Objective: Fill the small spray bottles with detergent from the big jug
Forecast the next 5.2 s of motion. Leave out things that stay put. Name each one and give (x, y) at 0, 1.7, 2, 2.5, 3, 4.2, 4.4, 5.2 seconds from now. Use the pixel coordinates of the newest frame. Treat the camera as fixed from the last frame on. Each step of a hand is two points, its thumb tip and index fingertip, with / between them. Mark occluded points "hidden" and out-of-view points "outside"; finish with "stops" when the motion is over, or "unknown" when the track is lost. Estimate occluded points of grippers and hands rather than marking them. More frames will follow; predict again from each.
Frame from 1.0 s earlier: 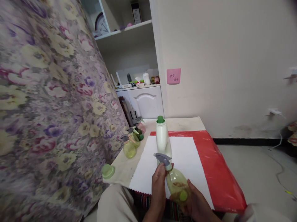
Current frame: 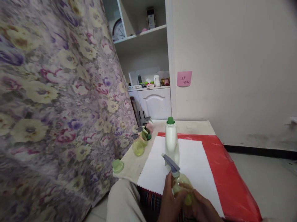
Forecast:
yellow-green translucent spray bottle: (183, 189) (184, 192) (183, 192) (162, 181) (135, 163) (135, 160) stops
grey and green trigger spray head: (172, 164) (178, 170) (177, 172) (158, 162) (130, 152) (131, 149) (130, 150) (128, 151)
right hand: (191, 188)/(181, 184) (181, 208)/(184, 178) (180, 206)/(185, 178) (180, 204)/(185, 179) (182, 199)/(184, 182) (181, 200)/(182, 184) stops

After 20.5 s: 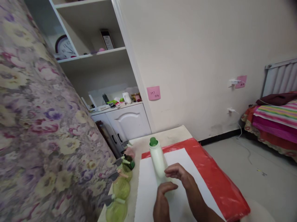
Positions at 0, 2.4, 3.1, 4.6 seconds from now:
left hand: (160, 190)/(171, 189) (152, 170)/(170, 188) (151, 171)/(169, 188) (117, 218)/(111, 217)

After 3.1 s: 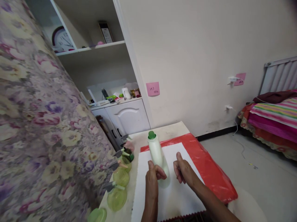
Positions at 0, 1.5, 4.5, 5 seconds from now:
yellow-green translucent spray bottle: (117, 199) (117, 199) outside outside
grey and green trigger spray head: (110, 186) (110, 186) (179, 219) outside
left hand: (149, 161)/(164, 176) (117, 202)/(111, 201) outside/(180, 212) unknown
right hand: (179, 153)/(178, 177) (173, 208)/(174, 209) outside outside/(182, 216)

